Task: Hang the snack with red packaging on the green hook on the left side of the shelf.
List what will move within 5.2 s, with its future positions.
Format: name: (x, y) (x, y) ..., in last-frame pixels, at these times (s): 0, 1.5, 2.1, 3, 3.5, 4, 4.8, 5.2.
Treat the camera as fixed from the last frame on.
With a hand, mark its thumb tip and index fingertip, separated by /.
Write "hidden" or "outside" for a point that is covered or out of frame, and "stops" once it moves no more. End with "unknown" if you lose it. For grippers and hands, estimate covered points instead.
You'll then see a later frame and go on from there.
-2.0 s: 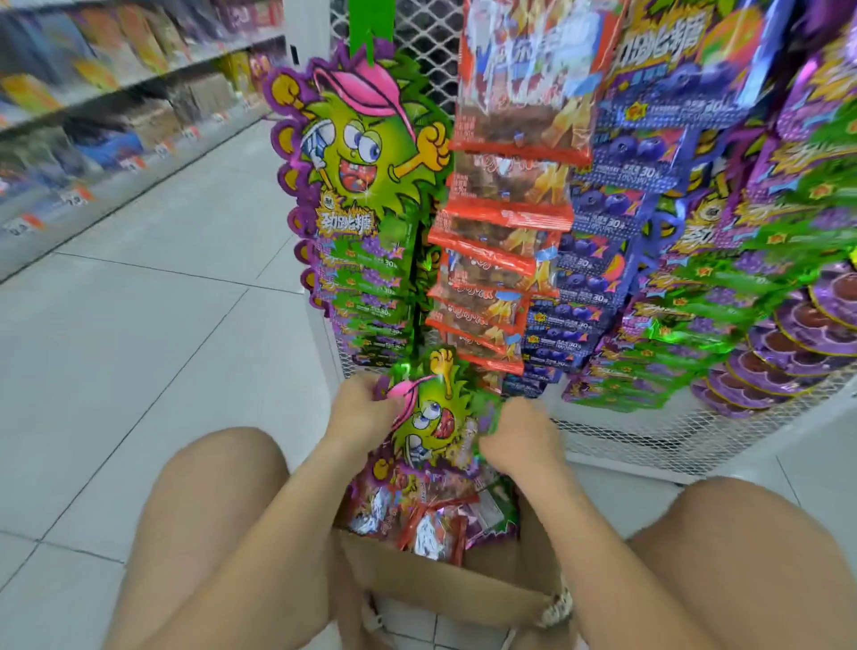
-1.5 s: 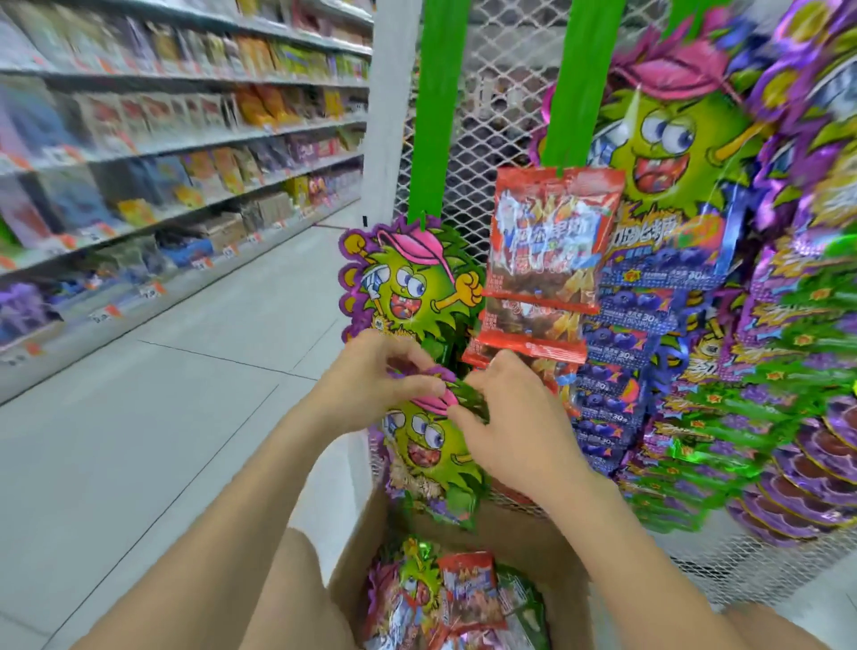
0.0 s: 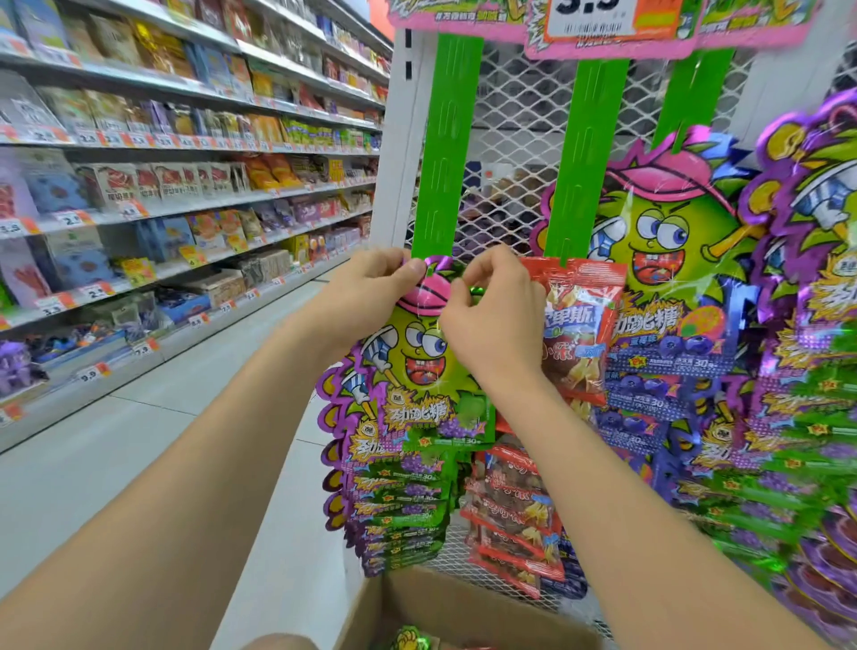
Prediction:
green cartoon candy packet: (422, 359) (398, 417) stops
green cartoon candy packet: hidden outside outside (485, 565) (458, 317) (436, 288) (433, 302) (434, 303)
left hand: (421, 264)/(420, 294) outside (490, 608)/outside (467, 481)/(478, 491) (425, 231)/(425, 214) (440, 185)/(439, 206) (424, 200)/(440, 226) (432, 195)/(446, 220)
right hand: (465, 281)/(469, 278) outside outside (522, 518)/(549, 556) (507, 245)/(508, 225) (467, 196)/(479, 174) (455, 205)/(466, 184) (449, 197)/(460, 179)

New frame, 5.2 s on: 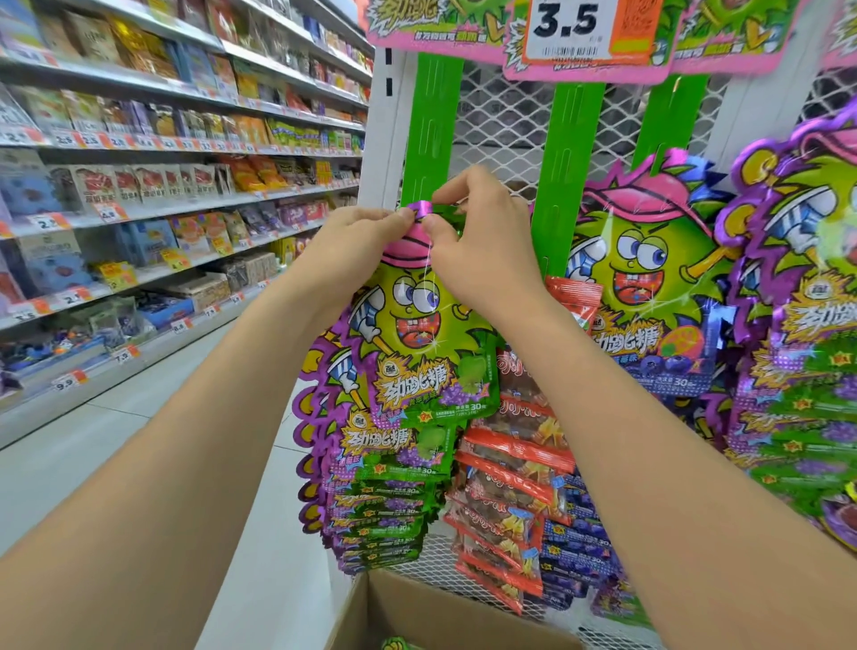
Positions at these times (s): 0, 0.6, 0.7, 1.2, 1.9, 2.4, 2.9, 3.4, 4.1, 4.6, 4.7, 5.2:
green cartoon candy packet: (418, 319) (422, 313) (425, 313) (425, 334) (395, 365) stops
green cartoon candy packet: (396, 645) (396, 645) (396, 645) (396, 645) (396, 645) (396, 645) outside outside (467, 601) (433, 310) (428, 289) (432, 273)
left hand: (414, 214)/(428, 237) (415, 200)/(434, 225) (417, 205)/(434, 231) (420, 230)/(414, 262) (453, 556)/(462, 549) outside outside (440, 642)/(433, 649) (476, 508)/(471, 525) (396, 187)/(402, 168) (388, 175)/(412, 176) (430, 157)/(434, 184)
right hand: (430, 217)/(442, 198) (432, 200)/(442, 180) (435, 201)/(449, 183) (440, 231)/(458, 213) (486, 595)/(481, 611) outside outside outside (491, 545)/(494, 520) (474, 233)/(473, 218) (462, 207)/(465, 174) (465, 178)/(468, 140)

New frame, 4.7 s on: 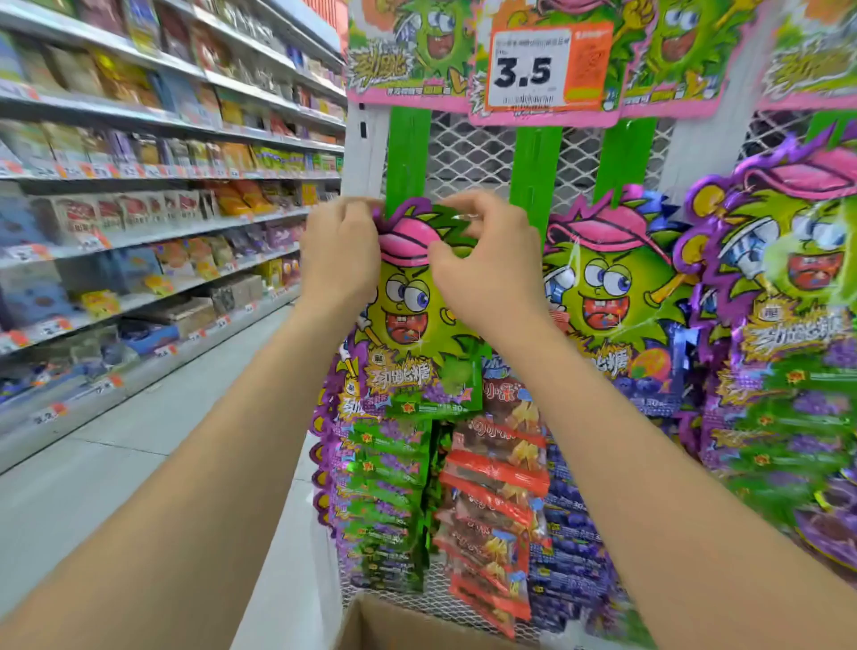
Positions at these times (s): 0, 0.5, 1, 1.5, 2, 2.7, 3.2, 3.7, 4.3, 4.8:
green cartoon candy packet: (408, 315) (411, 297) (406, 314) (410, 302) (411, 315) (381, 304) stops
red snack packet: outside outside outside outside outside outside outside outside outside (531, 526)
left hand: (363, 212)/(387, 211) (403, 194)/(408, 219) (397, 218)/(408, 227) (399, 200)/(406, 221) (397, 214)/(405, 234) (428, 576)/(436, 564) outside outside (430, 639)/outside (491, 464)/(494, 458)
right hand: (434, 241)/(436, 210) (437, 213)/(438, 177) (424, 232)/(431, 193) (432, 211)/(432, 174) (428, 220)/(431, 192) (458, 647)/outside outside outside outside (535, 477)/(530, 467)

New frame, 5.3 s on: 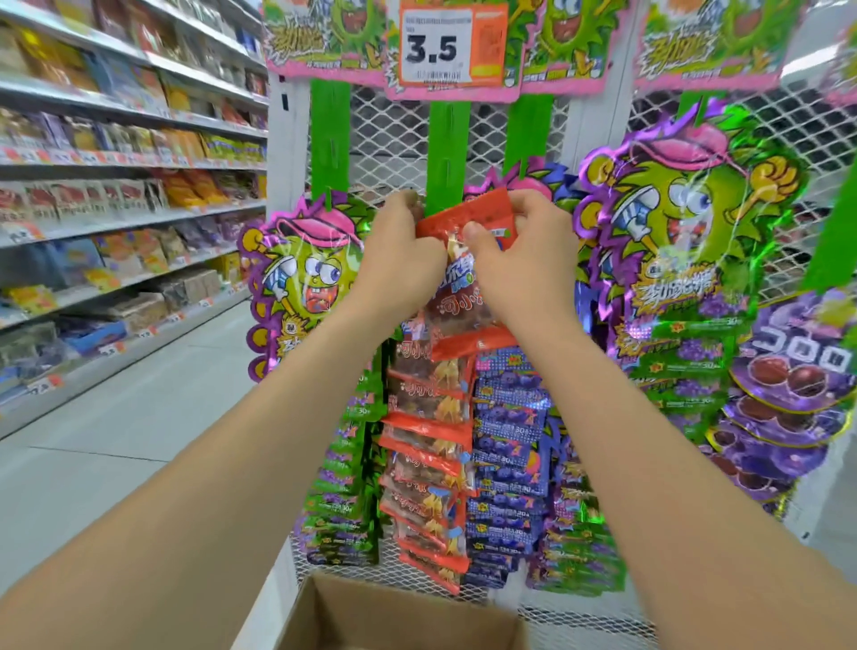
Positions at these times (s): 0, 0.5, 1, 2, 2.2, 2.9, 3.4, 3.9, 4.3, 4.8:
red snack packet: (466, 275) (453, 251) (457, 257) (452, 289) (447, 293) (451, 309) stops
red snack packet: outside outside outside outside outside outside outside outside outside (429, 541)
left hand: (425, 252)/(422, 201) (446, 195)/(445, 211) (450, 195)/(452, 211) (437, 237)/(437, 226) (435, 237)/(437, 226) (396, 593)/(407, 579) outside outside (336, 628)/(335, 605) (393, 509)/(408, 512)
right hand: (469, 222)/(484, 208) (473, 184)/(485, 176) (489, 188)/(511, 178) (477, 222)/(483, 220) (477, 233)/(484, 234) outside outside outside outside/(375, 649) (421, 516)/(424, 515)

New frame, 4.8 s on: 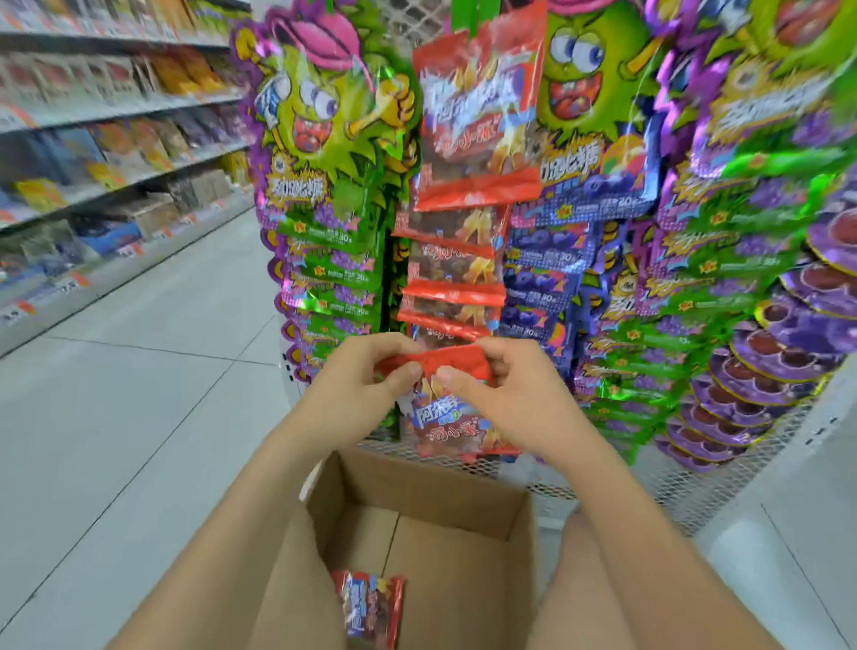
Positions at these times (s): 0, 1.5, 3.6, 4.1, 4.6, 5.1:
red snack packet: (449, 402) outside hidden hidden hidden (499, 38)
red snack packet: (368, 607) (368, 607) (368, 607) (368, 554) (368, 484) (441, 372)
left hand: (413, 366)/(428, 369) outside unknown
right hand: (441, 371)/(445, 371) outside (413, 591)/(414, 589) unknown

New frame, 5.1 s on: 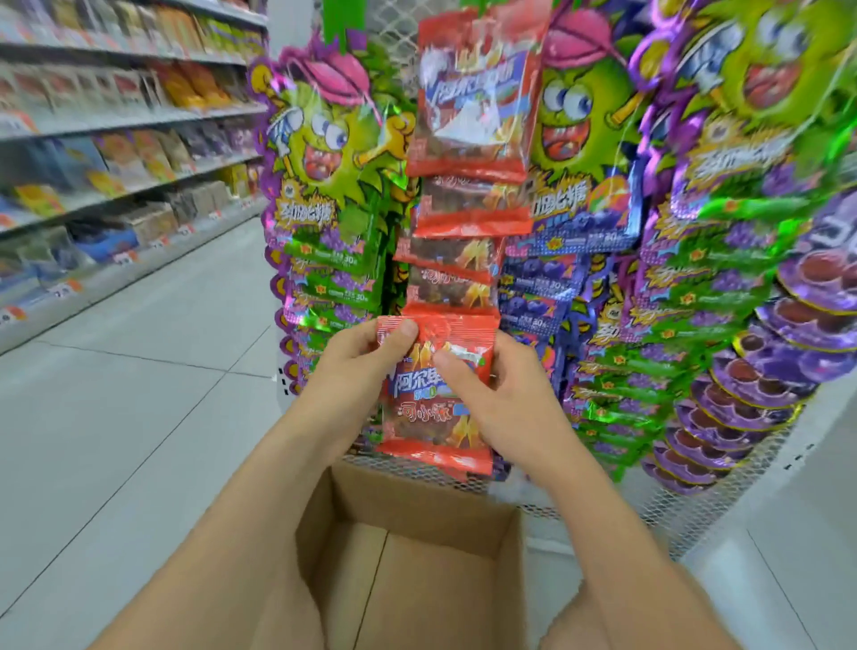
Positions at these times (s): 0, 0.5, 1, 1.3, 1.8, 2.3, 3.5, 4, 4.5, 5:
red snack packet: (437, 391) (493, 26) outside outside outside outside outside (476, 20) (488, 21) (476, 18)
left hand: (414, 324)/(428, 340) outside outside outside outside outside outside outside outside (440, 153)/(416, 100)
right hand: (444, 357)/(443, 354) outside outside outside outside outside outside outside outside (506, 122)/(544, 70)

